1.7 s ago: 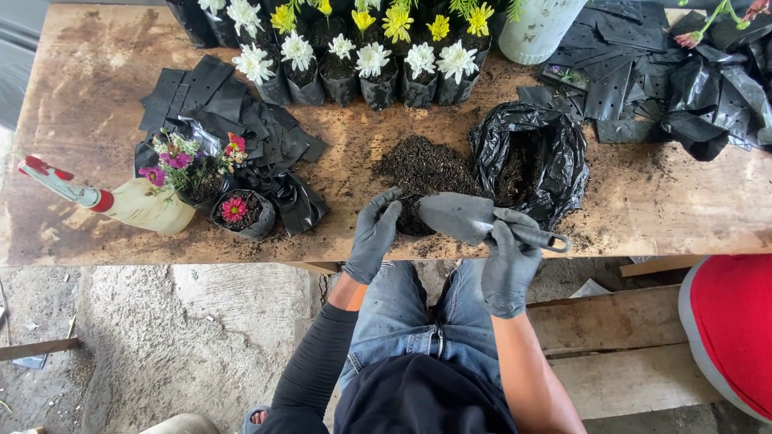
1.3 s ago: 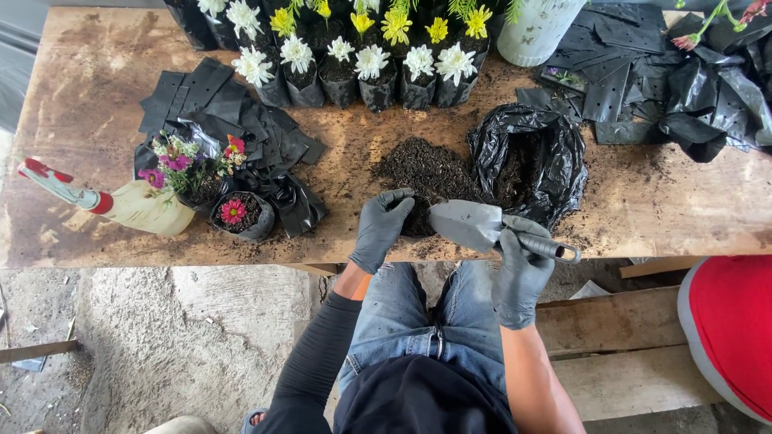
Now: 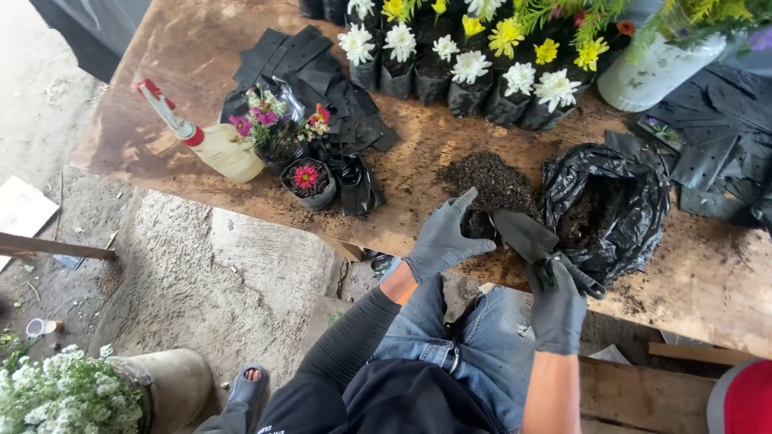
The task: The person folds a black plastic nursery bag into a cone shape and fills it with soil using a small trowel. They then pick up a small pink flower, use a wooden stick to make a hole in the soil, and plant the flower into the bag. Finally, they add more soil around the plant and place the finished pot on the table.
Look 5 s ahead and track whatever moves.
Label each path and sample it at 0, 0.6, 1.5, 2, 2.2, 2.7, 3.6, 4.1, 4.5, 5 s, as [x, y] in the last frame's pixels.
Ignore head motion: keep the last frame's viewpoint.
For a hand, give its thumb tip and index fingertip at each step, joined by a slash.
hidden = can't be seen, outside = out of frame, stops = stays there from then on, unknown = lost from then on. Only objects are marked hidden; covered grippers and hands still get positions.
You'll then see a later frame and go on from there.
left hand: [498, 247]/[476, 186] [491, 246]/[468, 186] [484, 240]/[463, 194] [473, 237]/[456, 196] [474, 237]/[454, 196] [467, 233]/[455, 202] [458, 229]/[456, 203] [455, 227]/[444, 204] [450, 219]/[455, 204] [450, 218]/[455, 200]
right hand: [553, 256]/[557, 258] [557, 279]/[541, 268] [479, 268]/[486, 244] [478, 266]/[490, 243] [483, 267]/[503, 242] [472, 255]/[481, 231] [477, 255]/[484, 230] [481, 233]/[494, 217] [488, 228]/[488, 210] [485, 222]/[485, 206]

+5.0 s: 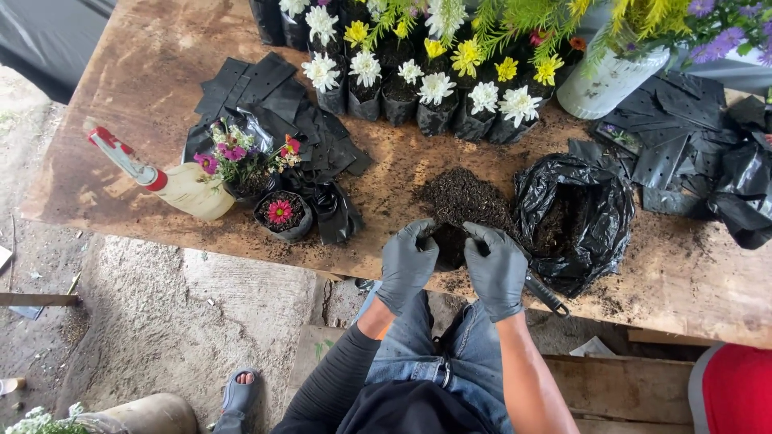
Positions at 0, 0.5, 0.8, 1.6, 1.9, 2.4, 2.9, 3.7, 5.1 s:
small pink flower with yellow center: [291, 145] [291, 145] [291, 145] [291, 145] hidden hidden hidden [269, 131] [395, 177]
left hand: [431, 238]/[434, 220] [403, 215]/[406, 203] [394, 212]/[394, 199] [397, 213]/[398, 203] [393, 209]/[396, 191] [422, 224]/[406, 195] [419, 219]/[406, 205] [394, 214]/[396, 195] [399, 198]/[390, 180]
right hand: [466, 240]/[464, 224] [486, 235]/[483, 222] [459, 214]/[450, 202] [313, 144]/[313, 141] [269, 144]/[271, 142] [278, 148]/[281, 145] [287, 145]/[280, 141] [265, 139]/[262, 126] [386, 180]/[386, 178]

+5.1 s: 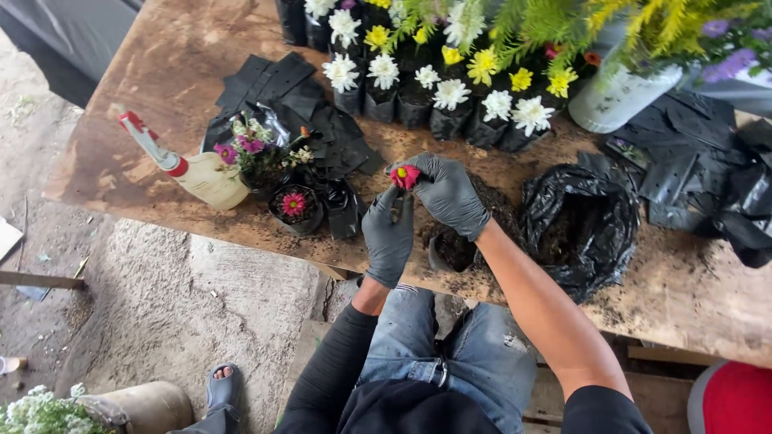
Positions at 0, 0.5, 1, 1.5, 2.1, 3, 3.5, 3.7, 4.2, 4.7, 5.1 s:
small dark garden trowel: hidden [516, 266] [534, 285] [544, 271] [523, 266] [551, 283] [554, 275] [540, 263] [566, 264] [553, 279] [553, 279]
small pink flower with yellow center: [405, 177] [404, 189] [406, 190] [412, 192] [416, 194] [417, 195] [411, 191] [406, 189] [412, 195] [416, 196] [419, 197]
thin wooden stick: hidden hidden hidden [545, 295] hidden hidden hidden hidden hidden [532, 282] [554, 274]
left hand: [408, 198]/[401, 180] [407, 210]/[403, 202] [410, 212]/[406, 202] [412, 213]/[412, 205] [413, 214]/[412, 207] [416, 214]/[416, 206] [417, 211]/[419, 203] [417, 208]/[415, 200] [418, 211]/[419, 204] stops
right hand: [398, 179]/[397, 177] [522, 262]/[519, 252] [549, 310]/[539, 289] [561, 292]/[549, 272] [542, 301]/[532, 288] [548, 310]/[539, 299] [530, 294]/[527, 280] [515, 281]/[513, 266] [530, 281]/[538, 261] [538, 308]/[543, 295] [571, 303]/[573, 297]

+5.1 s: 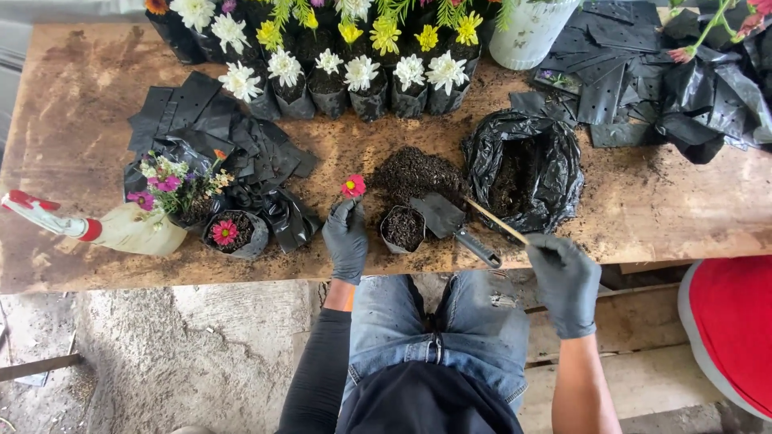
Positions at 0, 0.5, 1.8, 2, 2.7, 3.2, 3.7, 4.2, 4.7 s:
thin wooden stick: [504, 225] [483, 183] hidden hidden [402, 216] stops
right hand: [526, 250]/[526, 243] [493, 181]/[501, 167] [395, 219]/[386, 199] [395, 221]/[386, 198] [401, 218]/[406, 181] [395, 214]/[390, 202] [394, 219]/[393, 210] [392, 220]/[395, 213] [401, 222]/[402, 221]

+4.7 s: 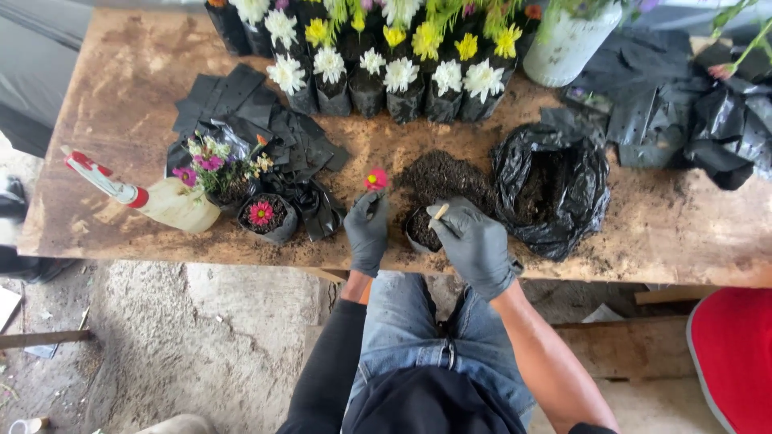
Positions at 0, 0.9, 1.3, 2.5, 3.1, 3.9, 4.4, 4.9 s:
small pink flower with yellow center: [375, 180] [426, 212] [433, 214] [431, 215] [432, 220] [435, 219] [432, 220] [428, 220]
thin wooden stick: [439, 215] [483, 220] [494, 224] [497, 247] [503, 251] [503, 246] [571, 237] [560, 211]
left hand: [388, 197]/[384, 193] [429, 220]/[424, 216] [431, 219]/[424, 223] [432, 221]/[425, 222] [418, 232]/[415, 221] [429, 223]/[423, 220] [439, 219]/[420, 210] [436, 224]/[429, 221]
right hand: [433, 217]/[434, 215] [468, 216]/[472, 212] [479, 222]/[483, 215] [486, 241]/[490, 240] [499, 248]/[507, 246] [493, 242]/[504, 237] [574, 237]/[586, 233] [571, 220]/[575, 216]

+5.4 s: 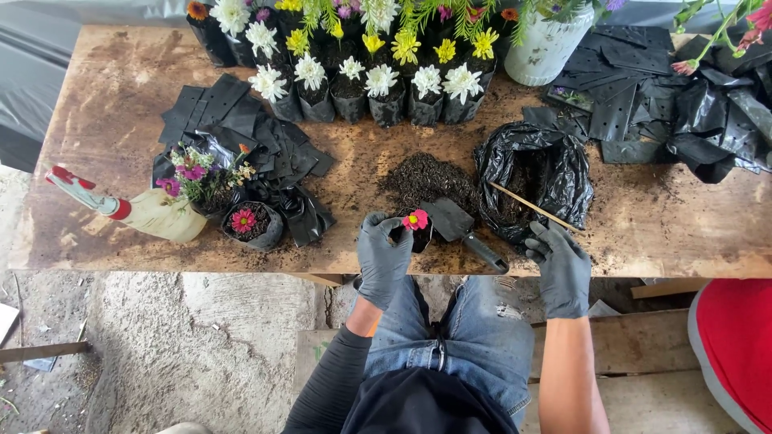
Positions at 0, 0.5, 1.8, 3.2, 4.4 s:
small dark garden trowel: [462, 231] [469, 229] [466, 255] [477, 230] [474, 255]
left hand: [407, 230]/[404, 226] [396, 228]/[395, 218] [392, 231]/[395, 225] [389, 227]/[391, 219] [402, 226]/[407, 221]
right hand: [550, 230]/[547, 222] [477, 256]/[489, 239] [484, 250]/[490, 250] [492, 227]/[502, 225] [492, 249]/[502, 248]

